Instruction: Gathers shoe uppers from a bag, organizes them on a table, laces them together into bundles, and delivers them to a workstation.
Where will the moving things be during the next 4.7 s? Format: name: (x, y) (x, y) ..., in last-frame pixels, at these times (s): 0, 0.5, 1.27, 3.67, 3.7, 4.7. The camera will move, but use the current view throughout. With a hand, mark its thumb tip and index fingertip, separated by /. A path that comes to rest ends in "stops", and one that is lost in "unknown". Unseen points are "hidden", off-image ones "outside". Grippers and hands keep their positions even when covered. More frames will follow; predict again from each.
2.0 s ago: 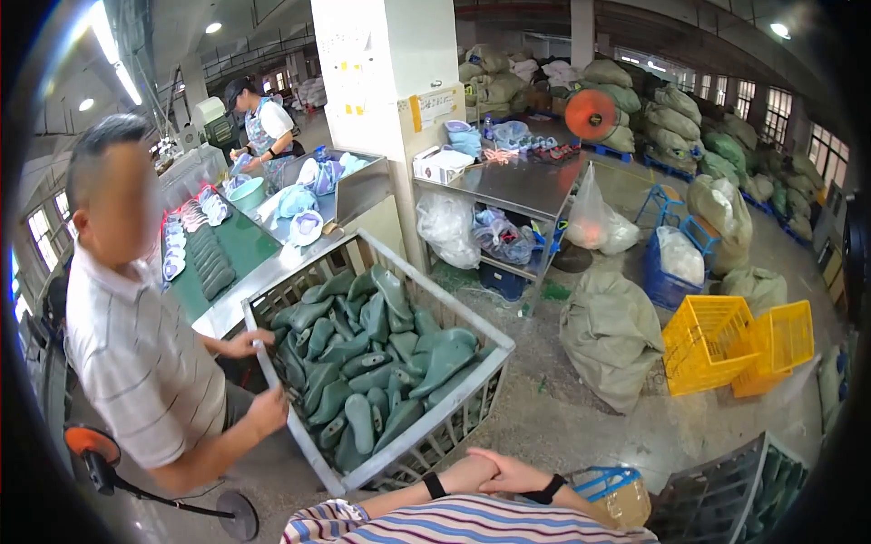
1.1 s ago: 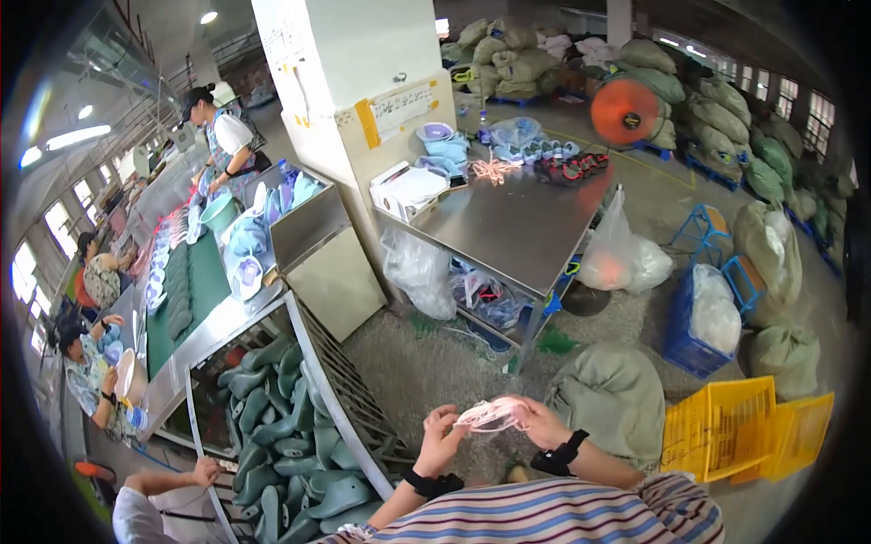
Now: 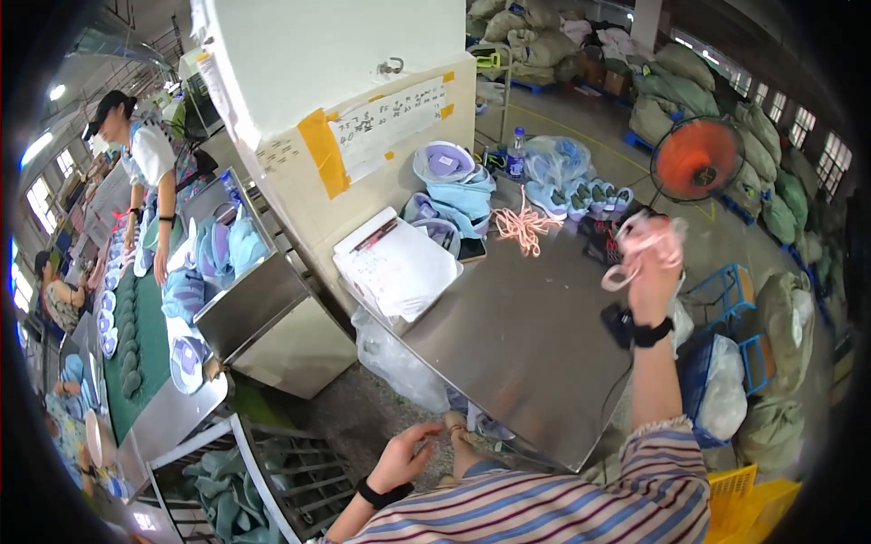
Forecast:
bunch of pink laces: (646, 245) (533, 240) (526, 344) hidden hidden hidden
bunch of pink laces: (524, 226) (512, 233) (517, 343) hidden hidden hidden
left hand: (432, 447)/(439, 426) (405, 404)/(405, 393) (436, 429)/(427, 394) (582, 402)/(579, 357) (580, 400)/(577, 355) outside/(530, 535)
right hand: (644, 240)/(647, 229) (519, 249)/(541, 222) (534, 356)/(530, 353) (659, 401)/(658, 399) (654, 419)/(652, 419) outside

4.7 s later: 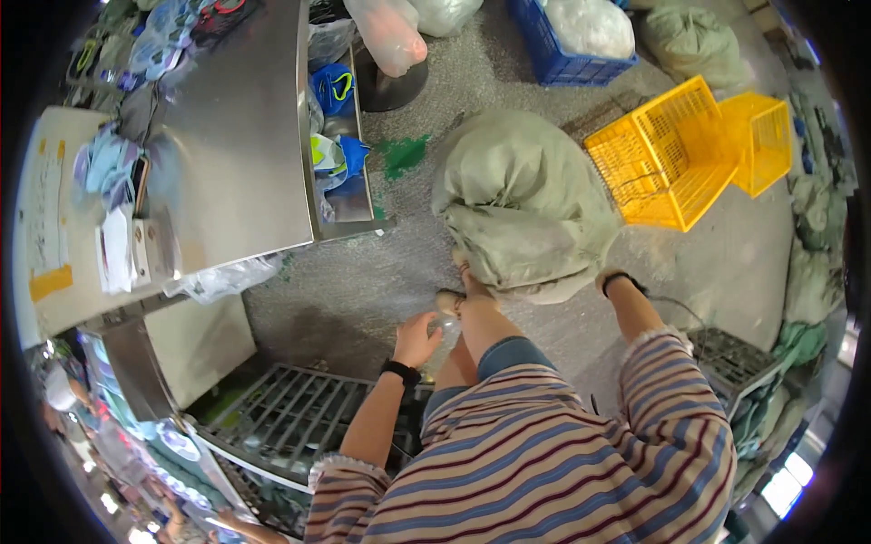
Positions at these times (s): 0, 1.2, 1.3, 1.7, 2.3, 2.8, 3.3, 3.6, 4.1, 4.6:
grey-green woven sack: (524, 204) (528, 200) (519, 204) (500, 224) (524, 197) (534, 202) (562, 217) (536, 205) (542, 200) (542, 200)
bundle of blue-purple shoe uppers: hidden hidden hidden hidden hidden (671, 223) (732, 276) (684, 248) (683, 283) (673, 276)
bundle of blue-purple shoe uppers: hidden hidden hidden hidden hidden hidden hidden (584, 233) (575, 254) (582, 278)
left hand: (437, 328)/(432, 311) (572, 272)/(555, 247) (563, 272)/(544, 252) (504, 283)/(464, 267) (509, 292)/(474, 264) (489, 296)/(483, 264) (487, 257)/(470, 238) (583, 264)/(583, 263) (551, 260)/(547, 252) (580, 249)/(574, 241)
right hand: (598, 285)/(598, 277) (656, 189)/(650, 184) (610, 240)/(602, 231) (535, 190)/(531, 183) (540, 213)/(536, 199) (766, 182)/(760, 139) (816, 240)/(812, 231) (778, 271)/(772, 269) (769, 309)/(769, 292) (754, 295)/(748, 286)

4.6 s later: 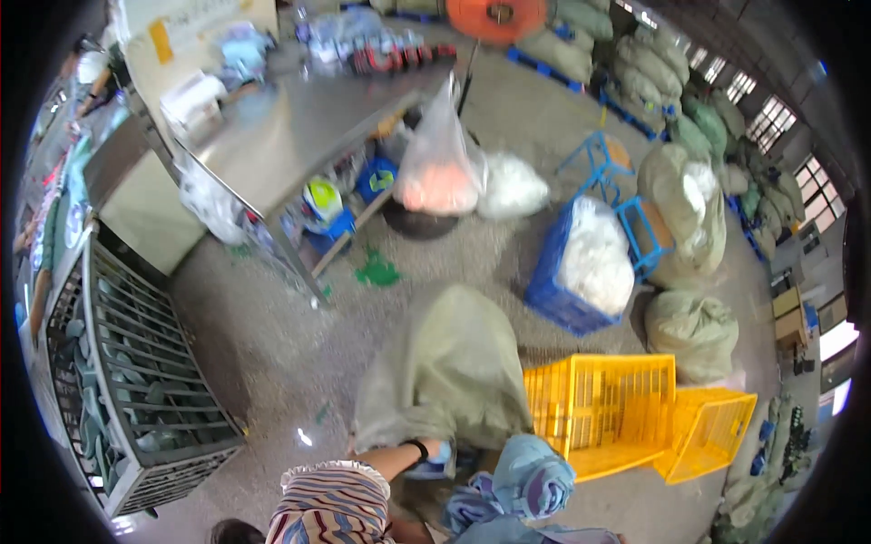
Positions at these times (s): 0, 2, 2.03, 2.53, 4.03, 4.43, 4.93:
bundle of blue-purple shoe uppers: (514, 496) (397, 15) (391, 24) (401, 46) stops
bundle of blue-purple shoe uppers: (433, 460) (177, 27) (181, 15) (253, 13) (242, 109) (246, 122) (277, 128)
left hand: (448, 434)/(449, 425) (112, 37)/(105, 43) (118, 24)/(111, 29) (206, 51)/(201, 39) (245, 149)/(213, 144) (221, 148)/(202, 132) (249, 163)/(247, 134)
right hand: outside/(602, 541) outside (473, 9)/(479, 8) (435, 101)/(441, 87) (277, 140)/(266, 130) (308, 128)/(284, 135) (342, 139)/(330, 144)

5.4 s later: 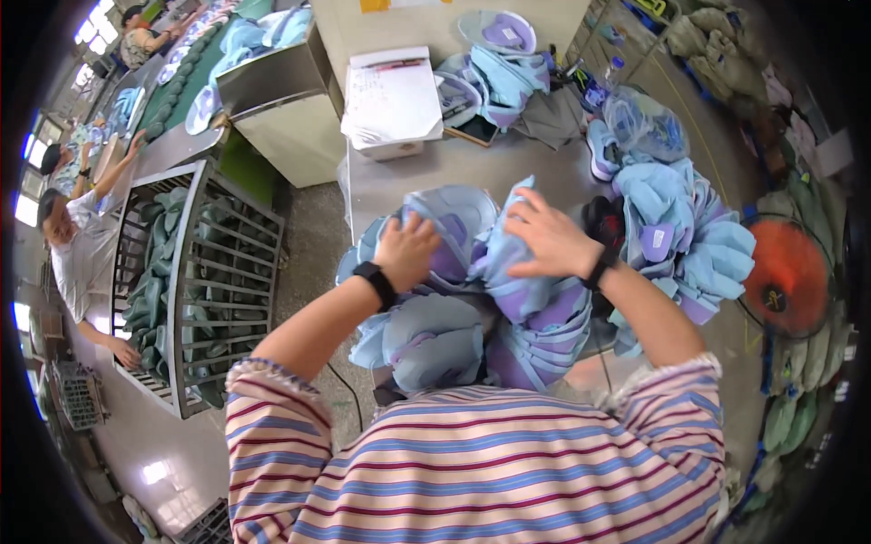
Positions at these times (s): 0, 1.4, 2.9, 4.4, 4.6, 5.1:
bundle of blue-purple shoe uppers: (463, 292) (481, 277) (450, 277) (468, 256) (457, 257) (440, 268)
pink tie lace: hidden (511, 273) (513, 251) (498, 236) (492, 237) (558, 101)
left hand: (429, 262)/(432, 241) (489, 282)/(490, 275) (492, 268)/(490, 263) (476, 236)/(476, 244) (475, 235)/(476, 244) (497, 247)/(495, 251)
right hand: (516, 270)/(510, 232) (542, 297)/(549, 274) (528, 248)/(538, 244) (516, 234)/(515, 246) (498, 240)/(502, 247) (568, 56)/(561, 64)

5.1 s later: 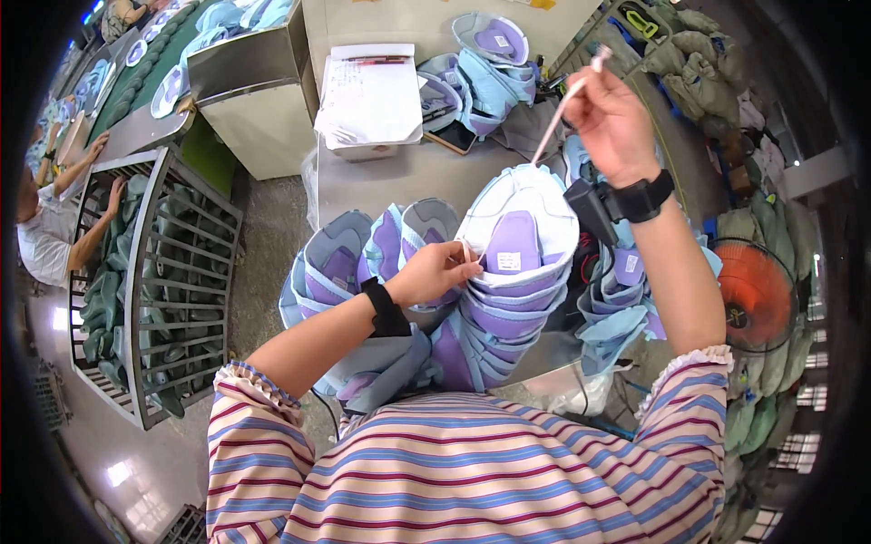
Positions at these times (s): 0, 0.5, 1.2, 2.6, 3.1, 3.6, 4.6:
bundle of blue-purple shoe uppers: (429, 292) (423, 320) (422, 327) (431, 278) (425, 273) (423, 259) (421, 266)
pink tie lace: (558, 122) (400, 229) (497, 185) (595, 158) (619, 152) (631, 149) hidden
left hand: (476, 263)/(472, 266) (307, 55)/(325, 60) (355, 73)/(368, 77) (561, 261)/(574, 212) (551, 234)/(559, 189) (528, 222)/(516, 182) (377, 367)/(353, 328)
right hand: (580, 80)/(572, 87) (497, 266)/(482, 258) (549, 167)/(546, 177) (635, 161)/(623, 165) unknown

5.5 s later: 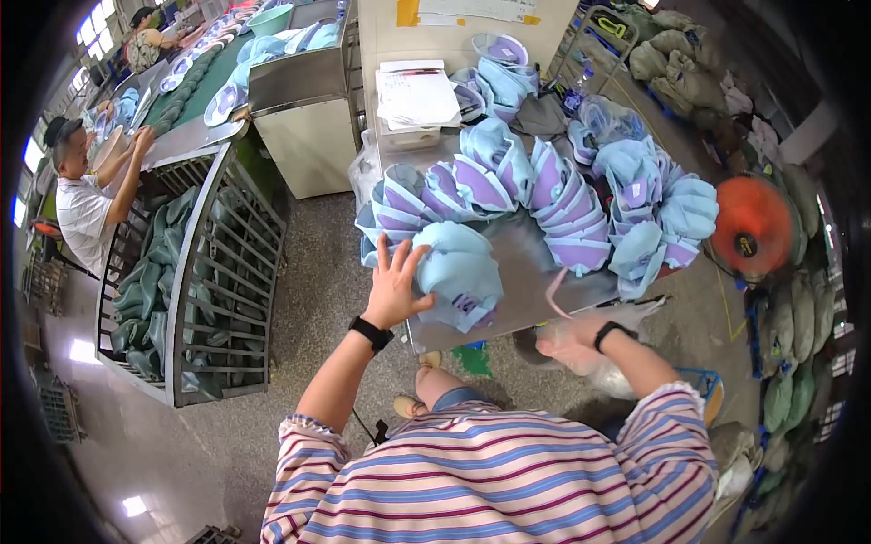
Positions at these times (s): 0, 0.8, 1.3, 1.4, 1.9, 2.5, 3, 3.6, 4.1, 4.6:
bundle of blue-purple shoe uppers: (476, 211) (467, 215) (467, 223) (450, 220) (445, 233) (393, 209) (295, 143) (236, 3) (267, 8) (300, 26)
left hand: (428, 297)/(424, 249) (431, 298)/(399, 232) (429, 290)/(418, 224) (423, 280)/(419, 213) (392, 267)/(396, 205) (352, 300)/(353, 233) (285, 256)/(289, 219) (238, 51)/(205, 22) (259, 40)/(245, 12) (286, 60)/(287, 44)
right hand: (553, 340)/(553, 333) (446, 224)/(438, 188) (461, 230)/(460, 209) (459, 221)/(457, 196) (468, 242)/(480, 216) (413, 221)/(436, 181) (269, 153)/(274, 105) outside (288, 4)/outside (325, 3)/outside

